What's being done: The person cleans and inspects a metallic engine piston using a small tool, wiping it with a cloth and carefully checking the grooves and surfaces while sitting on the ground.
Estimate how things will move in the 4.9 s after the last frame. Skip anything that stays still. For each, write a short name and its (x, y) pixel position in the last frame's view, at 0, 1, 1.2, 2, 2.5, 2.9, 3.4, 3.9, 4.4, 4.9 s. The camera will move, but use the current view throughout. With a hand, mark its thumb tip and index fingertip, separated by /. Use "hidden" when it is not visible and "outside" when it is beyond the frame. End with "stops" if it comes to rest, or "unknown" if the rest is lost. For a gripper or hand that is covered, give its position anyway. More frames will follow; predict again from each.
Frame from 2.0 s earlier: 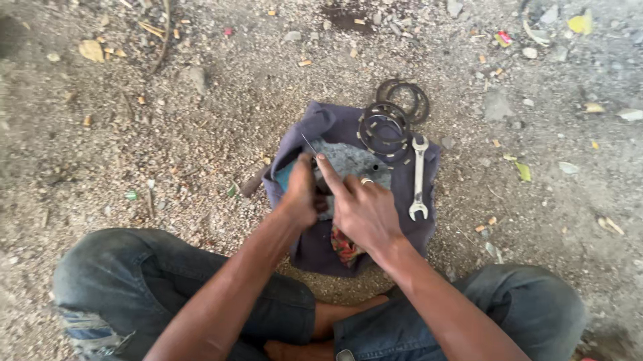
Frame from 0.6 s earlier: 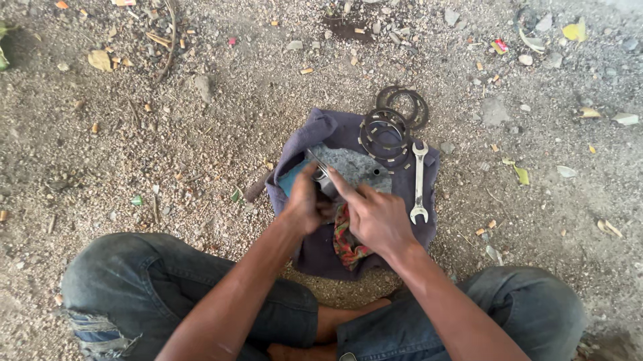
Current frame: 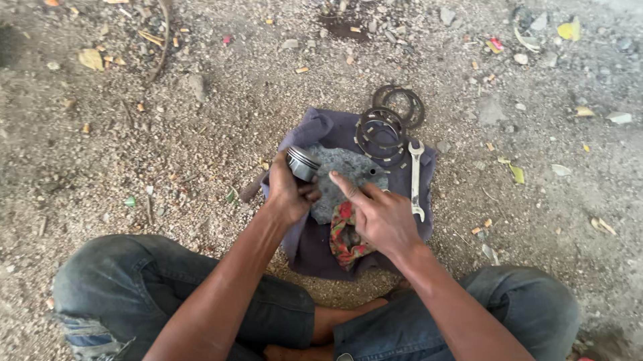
metal engine piston: (302, 164) (321, 173) (313, 159) (311, 163) (318, 171) (332, 175) (325, 168) (335, 161) (331, 158) (329, 163)
flat metal blade tool: hidden hidden hidden hidden hidden (335, 151) (343, 165) (346, 150) (352, 155) (353, 154)
left hand: (285, 150)/(311, 164) (307, 160)/(331, 172) (299, 144)/(320, 159) (291, 146)/(311, 162) (298, 153)/(321, 174) (331, 163)/(315, 161) (336, 163)/(310, 159) (348, 174)/(319, 148) (340, 168)/(321, 145) (343, 182)/(319, 136)
right hand: (361, 202)/(333, 174) (353, 202)/(326, 180) (363, 199)/(337, 172) (356, 194)/(342, 162) (351, 197)/(337, 162) (353, 196)/(351, 151) (357, 193)/(349, 155) (361, 172)/(350, 135) (364, 177)/(355, 143) (361, 178)/(358, 142)

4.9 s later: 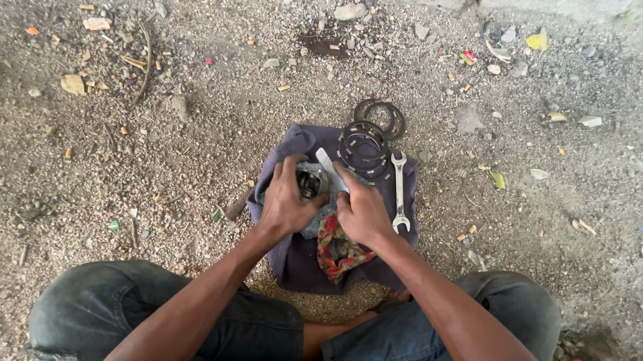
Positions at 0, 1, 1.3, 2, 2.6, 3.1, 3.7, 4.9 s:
metal engine piston: (310, 183) (308, 172) (301, 168) (313, 169) (306, 179) (299, 170) (307, 197) (302, 172)
flat metal blade tool: (333, 172) (337, 170) (333, 172) (343, 167) (317, 156) (303, 152) (307, 167) (328, 174)
left hand: (324, 200)/(299, 156) (320, 187)/(310, 151) (314, 183)/(299, 142) (323, 183)/(309, 142) (311, 170)/(312, 171) (288, 152)/(303, 172) (301, 163)/(315, 178) (301, 166)/(312, 187)
right hand: (342, 196)/(338, 161) (347, 195)/(341, 163) (343, 197)/(339, 162) (356, 189)/(347, 157) (329, 203)/(329, 159) (326, 197)/(318, 155) (327, 206)/(296, 169) (373, 175)/(336, 175)

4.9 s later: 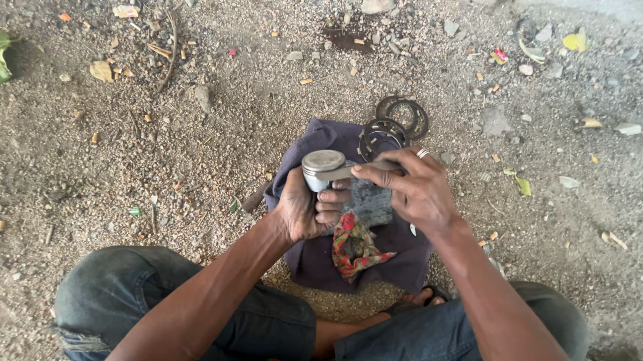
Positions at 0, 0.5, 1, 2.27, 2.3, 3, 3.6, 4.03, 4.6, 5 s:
metal engine piston: (323, 168) (348, 203) (297, 155) (304, 175) (305, 175) (303, 176) (304, 178) (305, 181) (305, 174) (329, 189)
flat metal blade tool: (350, 171) (325, 211) (303, 245) (335, 188) (335, 188) (335, 186) (336, 195) (337, 196) (342, 185) (342, 164)
left hand: (322, 162)/(332, 184) (348, 182)/(347, 225) (283, 136)/(315, 156) (288, 164)/(318, 171) (289, 164)/(318, 171) (287, 166)/(315, 173) (285, 168)/(312, 173) (286, 175)/(319, 174) (286, 161)/(311, 167) (311, 163)/(335, 168)
right hand: (395, 175)/(358, 173) (368, 187)/(359, 175) (313, 249)/(308, 231) (334, 193)/(336, 169) (334, 194)/(336, 169) (335, 195)/(334, 169) (335, 201)/(337, 177) (334, 200)/(335, 178) (349, 197)/(342, 174) (359, 188)/(352, 165)

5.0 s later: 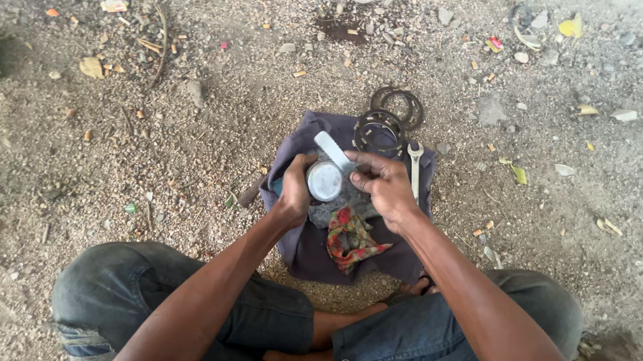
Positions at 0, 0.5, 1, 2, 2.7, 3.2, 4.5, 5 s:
flat metal blade tool: (337, 155) (336, 171) (334, 184) (334, 195) (339, 193) (341, 187) (328, 191) (329, 188)
left hand: (306, 155)/(330, 160) (312, 160)/(327, 162) (323, 167)/(327, 176) (324, 179)/(320, 183) (326, 179)/(319, 181) (325, 177)/(320, 180) (319, 176)/(323, 172) (315, 172)/(324, 171)
right hand: (354, 180)/(347, 156) (354, 169)/(344, 165) (357, 175)/(344, 175) (367, 189)/(344, 187) (353, 178)/(349, 176) (363, 188)/(342, 182) (363, 185)/(340, 179) (361, 180)/(343, 178)

